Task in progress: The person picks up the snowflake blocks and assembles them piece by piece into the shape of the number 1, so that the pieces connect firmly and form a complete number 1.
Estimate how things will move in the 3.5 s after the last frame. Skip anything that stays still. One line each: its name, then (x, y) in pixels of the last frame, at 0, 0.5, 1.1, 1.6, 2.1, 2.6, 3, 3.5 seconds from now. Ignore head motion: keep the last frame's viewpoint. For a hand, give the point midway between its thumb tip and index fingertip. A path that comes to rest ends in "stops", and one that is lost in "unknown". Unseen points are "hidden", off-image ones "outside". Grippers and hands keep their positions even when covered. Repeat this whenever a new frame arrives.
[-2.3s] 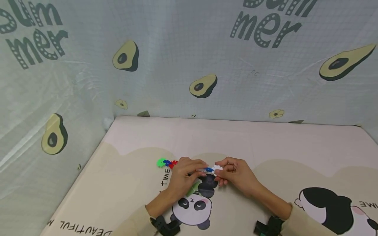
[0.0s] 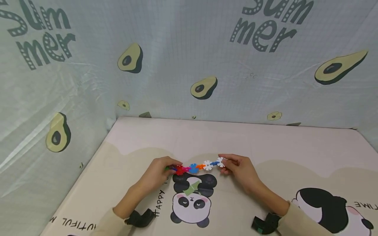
chain of colorful snowflake blocks: (194, 168) (203, 163) (216, 161) (221, 164) stops
left hand: (176, 169) (189, 169) (211, 171) (219, 173) (220, 171) stops
right hand: (218, 159) (224, 141) (222, 132) (220, 135) (218, 135) stops

